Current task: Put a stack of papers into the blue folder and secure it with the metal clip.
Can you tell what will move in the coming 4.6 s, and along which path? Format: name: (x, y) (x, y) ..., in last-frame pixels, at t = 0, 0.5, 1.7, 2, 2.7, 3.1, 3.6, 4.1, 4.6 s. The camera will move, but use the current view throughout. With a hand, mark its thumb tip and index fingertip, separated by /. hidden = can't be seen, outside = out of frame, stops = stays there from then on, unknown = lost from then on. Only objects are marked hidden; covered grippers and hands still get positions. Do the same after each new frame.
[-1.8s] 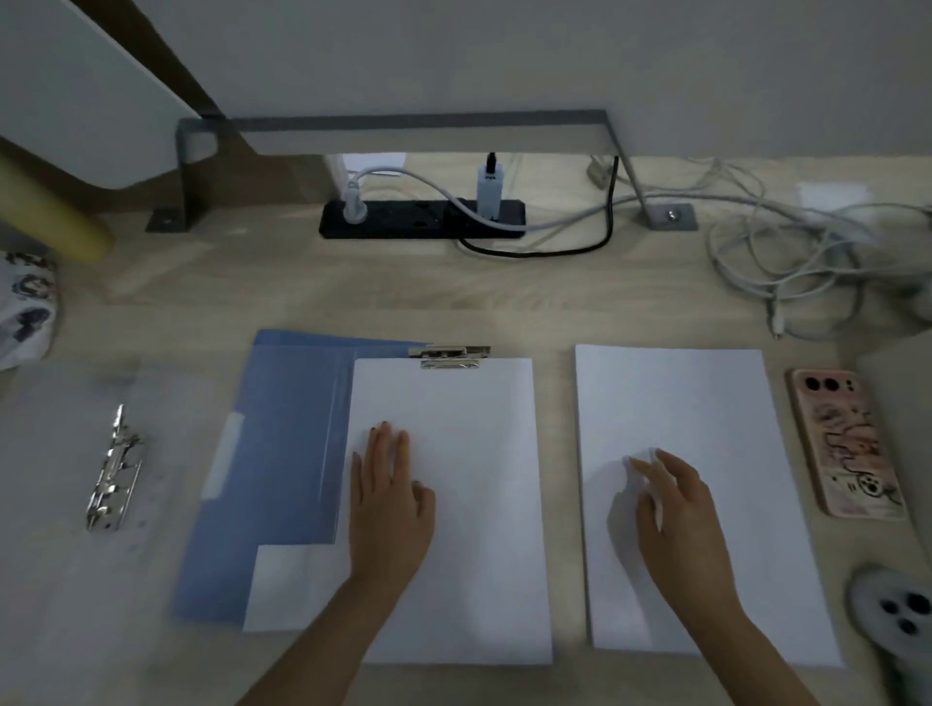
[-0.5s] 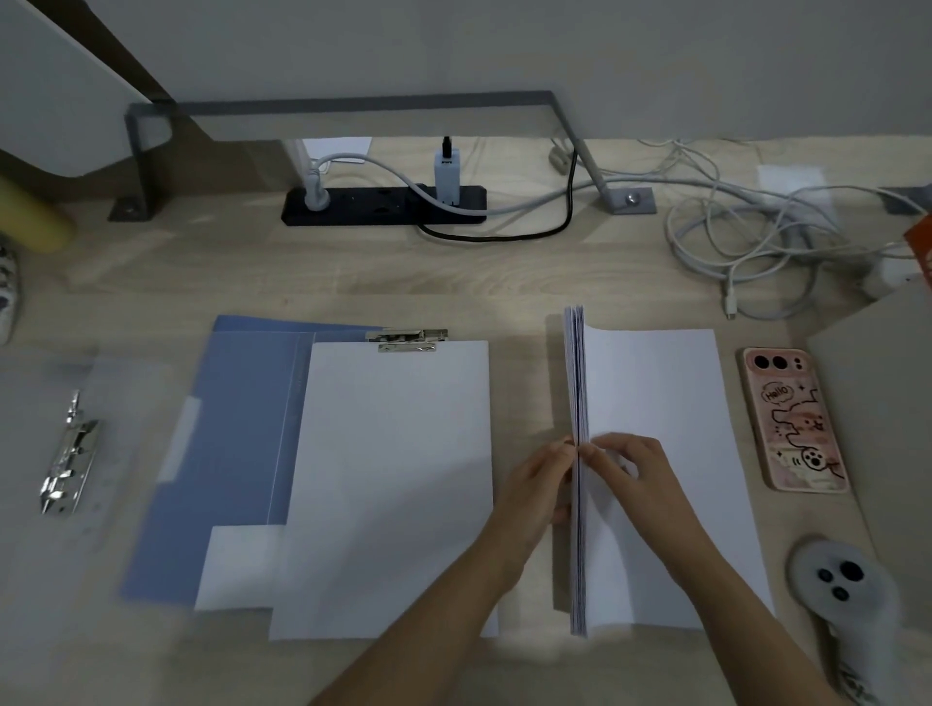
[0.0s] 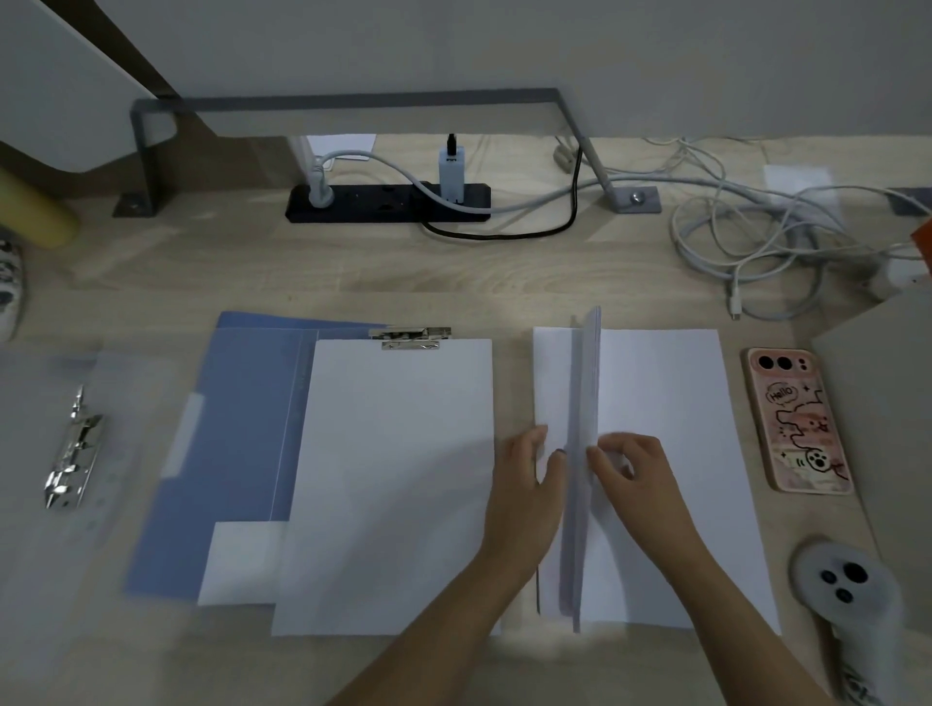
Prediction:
transparent folder with metal clips: (287, 466) (287, 466) (144, 526) (144, 515) (134, 513) (110, 520) (109, 524) (102, 526) (129, 518)
stack of white papers: (648, 473) (644, 472) (192, 473) stops
left hand: (563, 444)/(556, 421) (570, 471)/(571, 454) (4, 504)/(20, 478) (28, 461)/(54, 430) (59, 416)/(86, 399) (14, 423)/(44, 441) (16, 461)/(39, 486) (10, 474)/(36, 493) (43, 500)/(62, 498)
right hand: (589, 449)/(589, 442) (623, 440)/(610, 433) (235, 507)/(234, 486) (221, 505)/(238, 479) (218, 509)/(244, 478) (218, 510)/(247, 476) stops

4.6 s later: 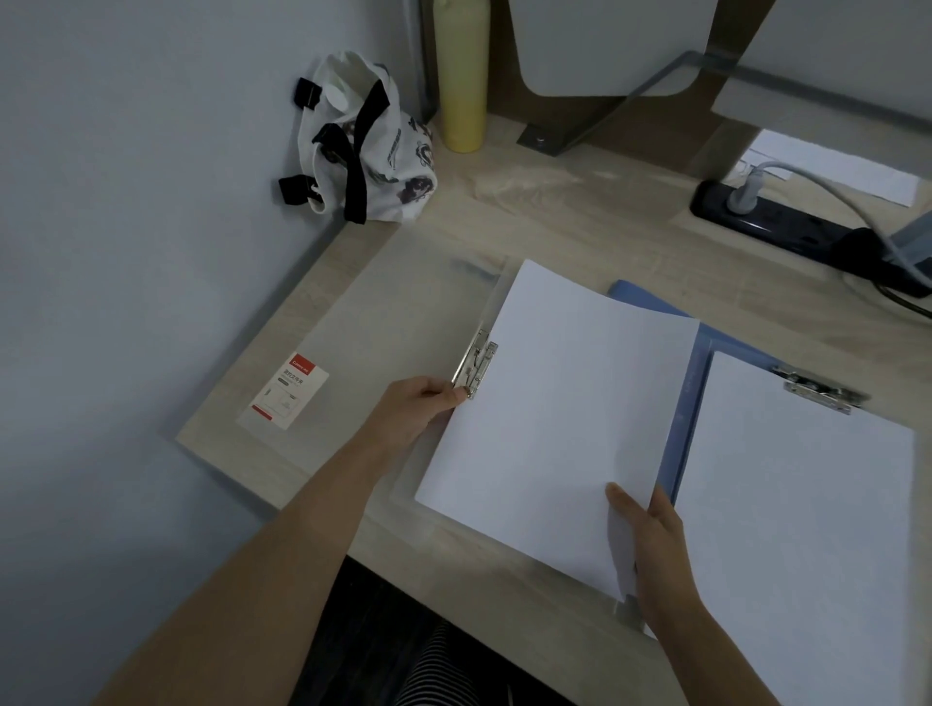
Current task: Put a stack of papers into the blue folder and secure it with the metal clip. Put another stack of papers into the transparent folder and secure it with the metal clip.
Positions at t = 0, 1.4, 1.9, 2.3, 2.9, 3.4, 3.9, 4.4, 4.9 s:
blue folder: (695, 386) (695, 386) (695, 386) (645, 420) (658, 417) outside (826, 535) (710, 490) (697, 448)
transparent folder with metal clips: (478, 434) (888, 584) (786, 534) (754, 519) (753, 504) (913, 699) (780, 699) (666, 649) (666, 649)
transparent folder with metal clips: (379, 361) (379, 361) (379, 361) (379, 361) (379, 361) (379, 361) (379, 361) (379, 361) (410, 386)
stack of white papers: (789, 527) (789, 527) (789, 527) (749, 518) (746, 503) hidden hidden hidden hidden
stack of white papers: (561, 422) (864, 570) (791, 531) (751, 515) (748, 501) hidden hidden hidden hidden
left hand: (462, 394)/(465, 397) (800, 514)/(792, 481) (705, 495)/(682, 474) (601, 418)/(568, 378) (607, 353)/(600, 363) (758, 361)/(748, 368) (692, 473)/(661, 415) (574, 421)/(567, 390) (356, 361)/(313, 327)
right hand: (609, 484)/(617, 460) outside (926, 599)/outside (862, 568)/(895, 592) (857, 549)/(883, 575) (879, 540)/(883, 572) (882, 552)/(860, 531) (778, 522)/(819, 490) (487, 433)/(502, 426)

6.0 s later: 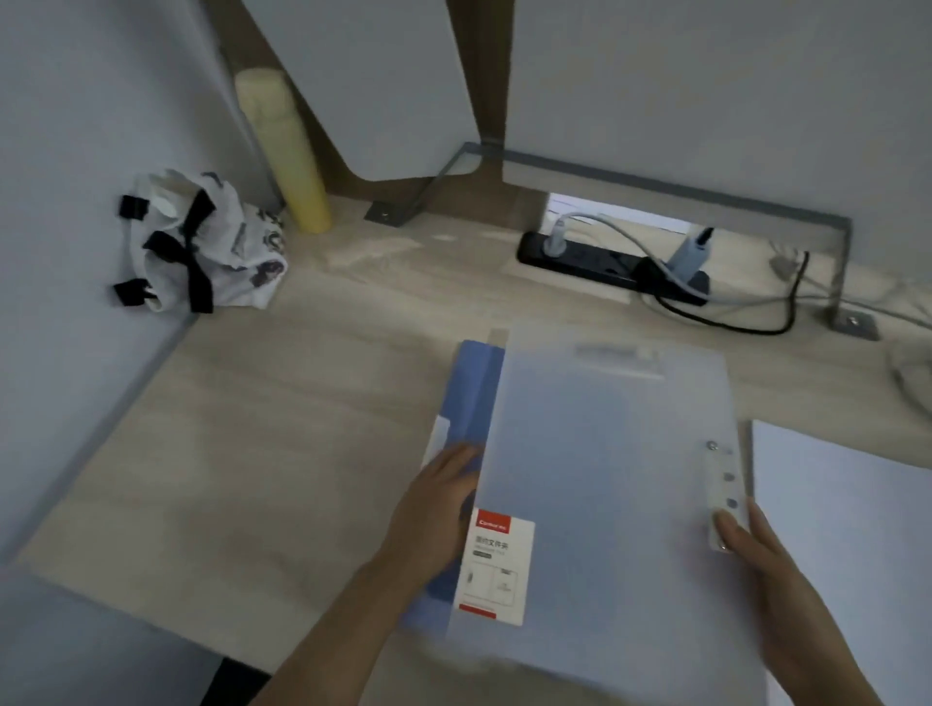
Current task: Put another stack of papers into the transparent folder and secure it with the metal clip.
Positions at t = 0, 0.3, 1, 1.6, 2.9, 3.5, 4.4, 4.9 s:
blue folder: (524, 488) (512, 498) (378, 464) (318, 452) stops
transparent folder with metal clips: hidden hidden (399, 624) (423, 451) (319, 605) stops
transparent folder with metal clips: (612, 502) (751, 561) (618, 533) (600, 519) (471, 485) (467, 478) (469, 468) (473, 469)
left hand: (499, 486)/(498, 447) (621, 537)/(599, 471) (480, 500)/(471, 428) (426, 474)/(410, 413) (452, 393)/(474, 378) (290, 434)/(304, 444) (287, 420)/(314, 426) (334, 343)/(319, 379)
right hand: (711, 515)/(697, 476) (868, 581)/(849, 543) (708, 553)/(721, 517) (695, 539)/(715, 511) (451, 459)/(460, 405) (483, 491)/(504, 454) (497, 492)/(507, 453) (502, 499)/(508, 453)

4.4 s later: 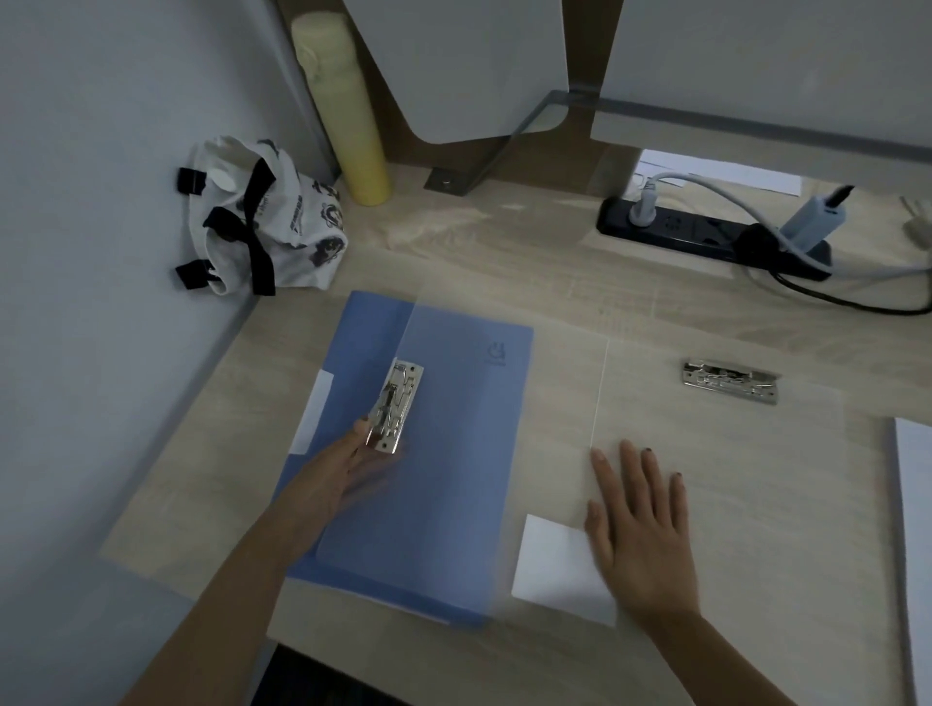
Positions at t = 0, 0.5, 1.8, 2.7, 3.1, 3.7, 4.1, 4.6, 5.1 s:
stack of white papers: (917, 560) (917, 560) (917, 560) (917, 560) (917, 560) (917, 560) (917, 560) outside outside
left hand: (372, 415)/(398, 421) (416, 329)/(402, 369) (630, 417)/(624, 376) (633, 420)/(629, 375) (637, 422)/(623, 381) (836, 565)/(790, 506) outside/(930, 578) outside outside
right hand: (600, 497)/(605, 452) (603, 504)/(606, 453) (701, 380)/(699, 345) (815, 377)/(819, 365) outside outside outside outside outside

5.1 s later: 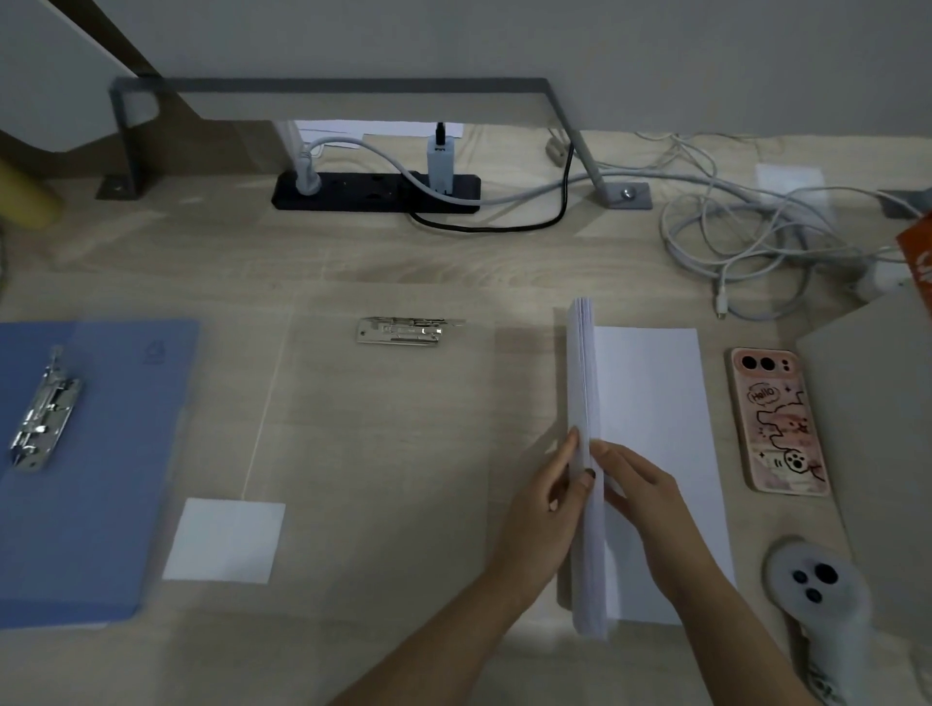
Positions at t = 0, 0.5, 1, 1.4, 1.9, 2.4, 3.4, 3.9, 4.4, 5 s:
stack of white papers: (641, 469) (631, 467) (623, 466) (605, 449) (410, 486) (389, 487) (387, 472) stops
left hand: (590, 470)/(577, 424) (545, 457)/(527, 407) (545, 438)/(530, 418) (500, 439)/(512, 409) (288, 468)/(288, 445) (276, 450)/(256, 486) (278, 431)/(273, 444) (281, 443)/(279, 413) (289, 448)/(281, 410) (274, 434)/(270, 386)
right hand: (596, 447)/(575, 438) (589, 451)/(581, 470) (594, 448)/(573, 441) (680, 429)/(705, 400) (471, 459)/(478, 445) (450, 458)/(440, 448) (452, 446)/(445, 444) (451, 439)/(443, 436) (452, 431)/(457, 429) (458, 431)/(467, 429)

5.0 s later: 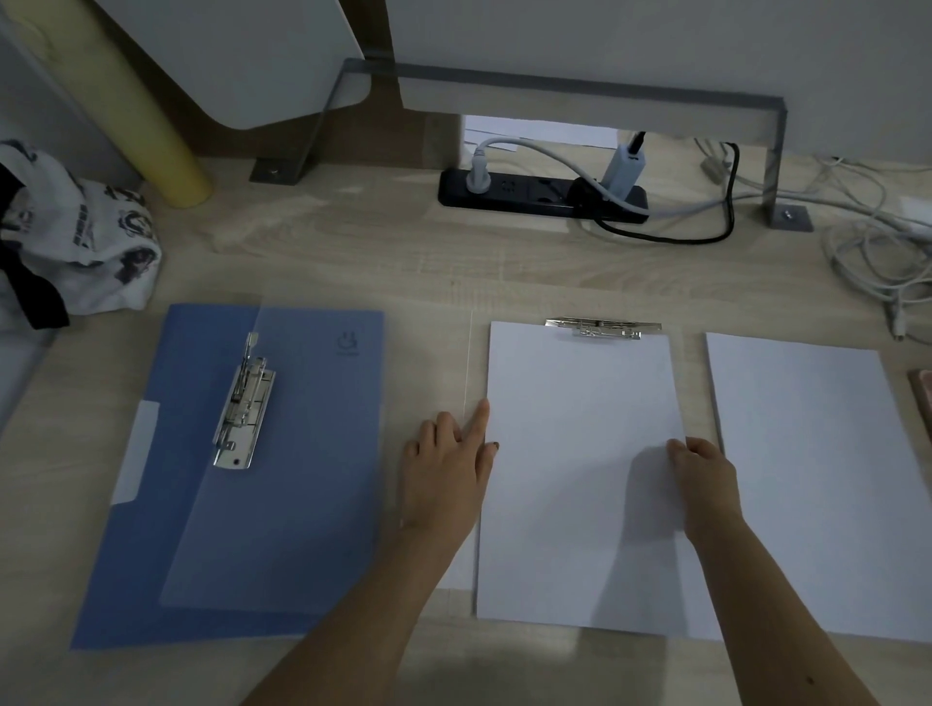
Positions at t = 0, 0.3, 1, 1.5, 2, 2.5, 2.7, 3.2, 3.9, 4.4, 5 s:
transparent folder with metal clips: (444, 466) (444, 466) (444, 466) (444, 466) (444, 466) (444, 466) (444, 466) (444, 466) (444, 466) (444, 466) (382, 479)
stack of white papers: (820, 477) (820, 477) (820, 477) (820, 477) (820, 477) (820, 477) (820, 477) (820, 477) (829, 492) (858, 437) (423, 441)
left hand: (492, 435)/(480, 385) (491, 453)/(476, 412) (491, 438)/(474, 405) (492, 437)/(477, 403) (492, 439)/(477, 402) (492, 438)/(477, 404) (492, 438)/(477, 406) (657, 468)/(644, 418) (767, 509)/(708, 478) (767, 432)/(752, 418) (243, 445)/(260, 434)
right hand: (679, 440)/(671, 438) (676, 437)/(681, 439) (655, 390)/(648, 364) (632, 327)/(629, 306) (564, 338)/(564, 306) (556, 338)/(553, 321) (549, 341)/(553, 310) (883, 470)/(885, 440) (921, 484)/(902, 489) outside (490, 471)/(487, 434)

